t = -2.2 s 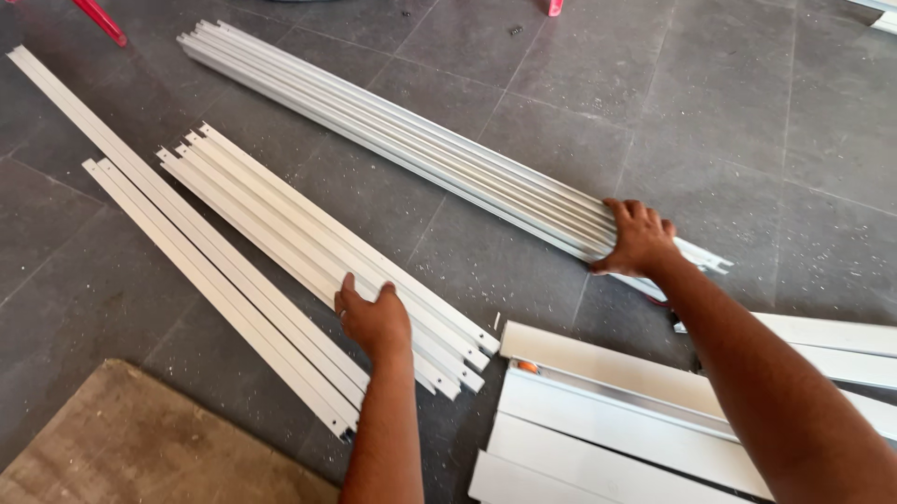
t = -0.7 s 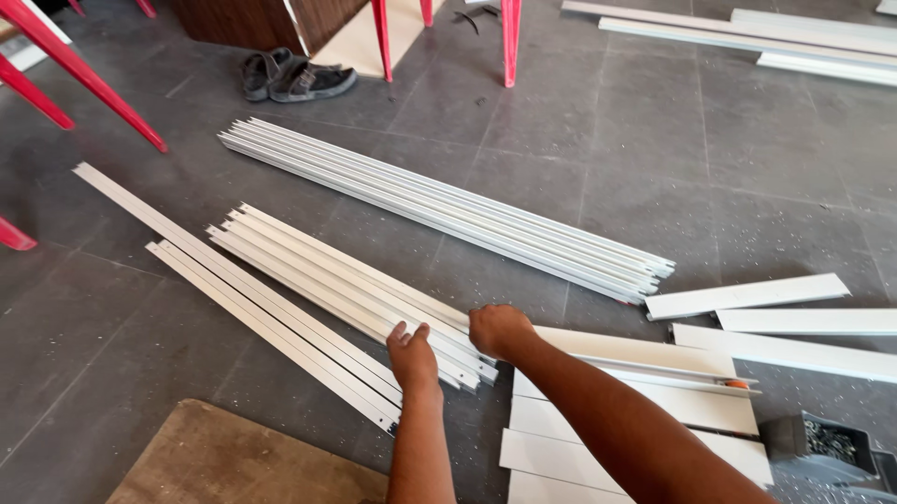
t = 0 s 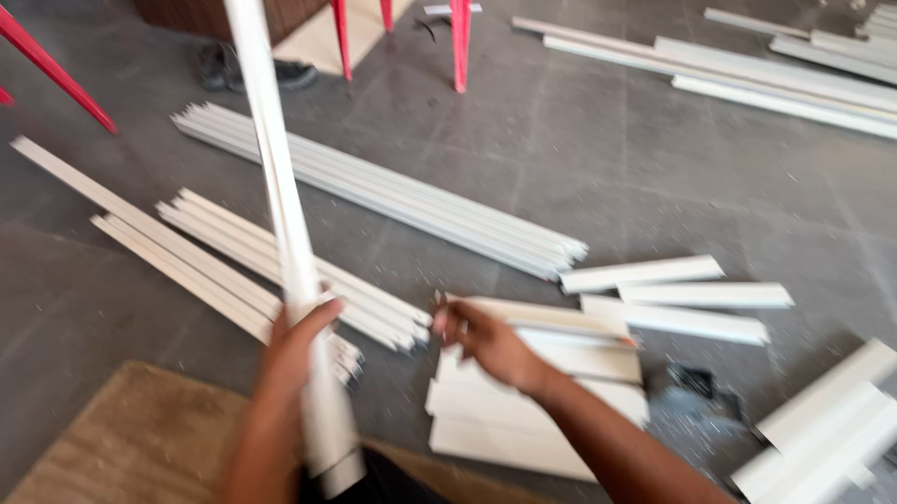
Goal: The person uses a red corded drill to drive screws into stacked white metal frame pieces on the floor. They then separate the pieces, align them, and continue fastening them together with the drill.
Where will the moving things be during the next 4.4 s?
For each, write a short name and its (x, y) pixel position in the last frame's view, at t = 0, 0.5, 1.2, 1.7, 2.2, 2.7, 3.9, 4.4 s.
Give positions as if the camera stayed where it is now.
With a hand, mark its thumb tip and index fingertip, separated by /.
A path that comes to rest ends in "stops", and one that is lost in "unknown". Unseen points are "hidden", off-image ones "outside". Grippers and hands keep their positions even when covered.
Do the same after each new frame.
long white grooved frame profile: (287, 224) (173, 283) outside outside outside outside (452, 475) (453, 482)
wide flat white frame piece: (575, 358) (575, 358) (575, 358) (575, 358) (536, 348) (530, 344) (460, 257) (469, 281)
left hand: (337, 304)/(328, 290) (252, 469)/(219, 437) outside (467, 429)/(463, 421) (478, 398)/(485, 404) (459, 388)/(472, 396) (488, 352)/(490, 347) (486, 359)/(493, 350)
right hand: (441, 316)/(432, 305) (548, 339)/(490, 295) (410, 479)/(422, 436) (596, 361)/(598, 353) (602, 373)/(602, 372) (595, 354)/(590, 344) (526, 390)/(523, 366) (506, 380)/(500, 372)

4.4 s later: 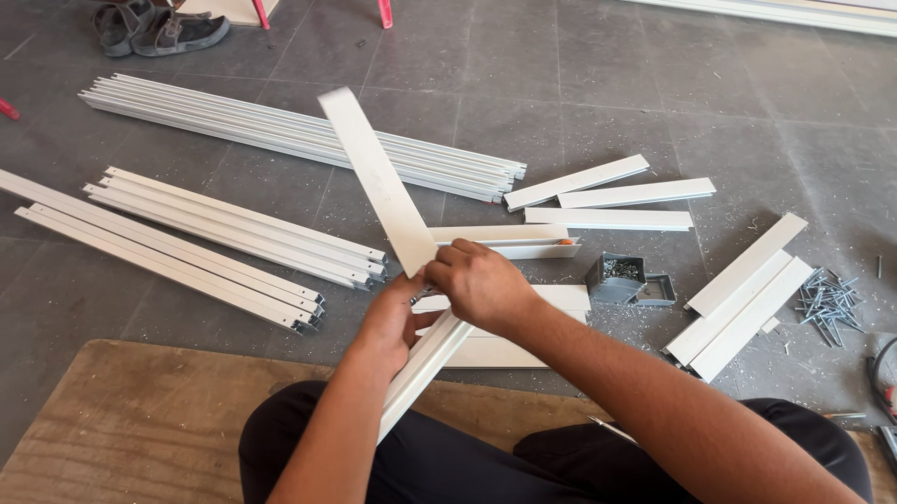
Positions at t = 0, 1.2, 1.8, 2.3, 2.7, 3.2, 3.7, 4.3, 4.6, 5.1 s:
long white grooved frame profile: (411, 382) (411, 372) (412, 329) (405, 335) (399, 340) (396, 350) (393, 364) (399, 363) (412, 359) (401, 367)
wide flat white frame piece: (378, 182) (291, 196) (374, 250) (363, 246) (354, 243) (347, 216) (335, 197) (310, 189) (281, 190) (306, 199)
handful of long screws: (827, 301) (827, 301) (827, 301) (809, 297) (825, 295) (838, 304) (521, 264) (487, 268) stops
left hand: (425, 270)/(434, 265) (425, 268)/(425, 267) (396, 269)/(397, 265) (412, 256)/(409, 259) (376, 267)/(377, 272) (386, 260)/(400, 270) (402, 259)/(408, 261) (403, 253)/(413, 253) (411, 253)/(418, 255) (405, 262)/(412, 257)
right hand: (444, 284)/(437, 278) (436, 265)/(446, 266) (714, 265)/(730, 243) (787, 303)/(836, 289) (812, 313)/(841, 295) (828, 293)/(836, 293) (522, 276)/(518, 260) (507, 294)/(506, 287) (501, 300)/(502, 295) (515, 282)/(515, 278)

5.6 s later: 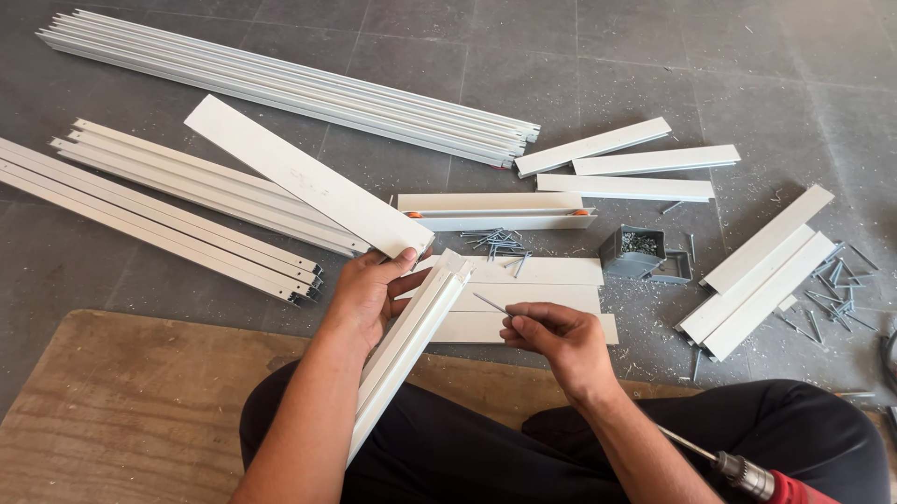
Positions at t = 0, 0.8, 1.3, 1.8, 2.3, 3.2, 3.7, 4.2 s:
long white grooved frame profile: (401, 353) (397, 354) (395, 358) (385, 356) (366, 334) (361, 328) stops
wide flat white frame piece: (308, 179) (317, 185) (312, 187) (307, 177) (221, 187) (219, 189) (231, 191) (233, 199)
red corded drill: (802, 491) (802, 491) (802, 491) (754, 476) (614, 265) (622, 305) (616, 303) (619, 310)
single long screw: (492, 304) (458, 286) hidden hidden hidden (403, 249) stops
left hand: (414, 252)/(415, 246) (414, 259)/(419, 260) (410, 255)/(415, 253) (404, 250)/(407, 242) (347, 230)/(353, 229) (340, 226)/(344, 231) (345, 229)/(348, 239) (347, 231)/(352, 239)
right hand: (520, 320)/(512, 311) (471, 291)/(466, 286) (828, 426)/(863, 411) outside/(812, 502) (668, 293)/(610, 261) (678, 328)/(622, 292) (668, 327)/(615, 293) (658, 353)/(620, 290)

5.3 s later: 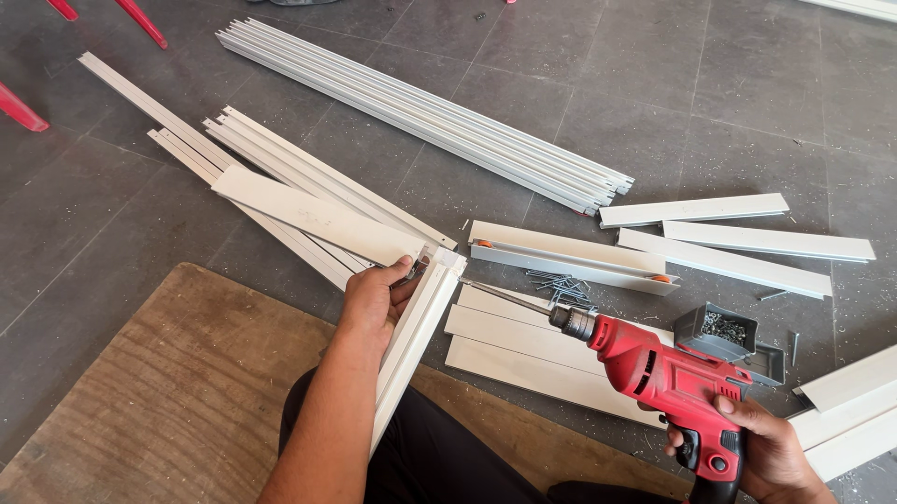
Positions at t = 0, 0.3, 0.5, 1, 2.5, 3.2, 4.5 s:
left hand: (406, 256)/(410, 264) (409, 259)/(411, 266) (409, 259)/(413, 265) (412, 261)/(417, 268) (418, 267)/(422, 276) (424, 264)/(428, 270) (423, 269)/(425, 277)
right hand: (725, 398)/(676, 385) (721, 408)/(676, 383) (711, 402)/(661, 379) (710, 411)/(670, 383) (707, 411)/(676, 370) (716, 411)/(687, 370) (704, 424)/(684, 384)

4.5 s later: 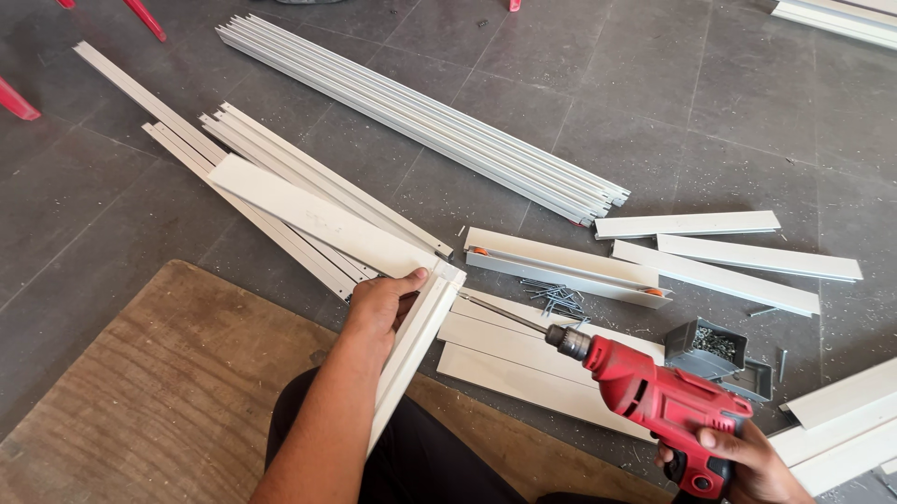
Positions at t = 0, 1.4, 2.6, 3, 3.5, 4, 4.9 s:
red corded drill: (667, 402) (669, 403) (662, 405) (640, 391) (645, 394) (663, 373) (656, 383)
left hand: (423, 273)/(424, 281) (435, 272)/(440, 280) (435, 274)/(437, 271) (405, 261)/(412, 283) (420, 268)/(421, 273) stops
right hand: (701, 435)/(680, 394) (707, 420)/(673, 391) (696, 415)/(655, 393) (678, 415)/(633, 408) (685, 419)/(652, 387) (699, 387)/(660, 355) (700, 407)/(656, 378)

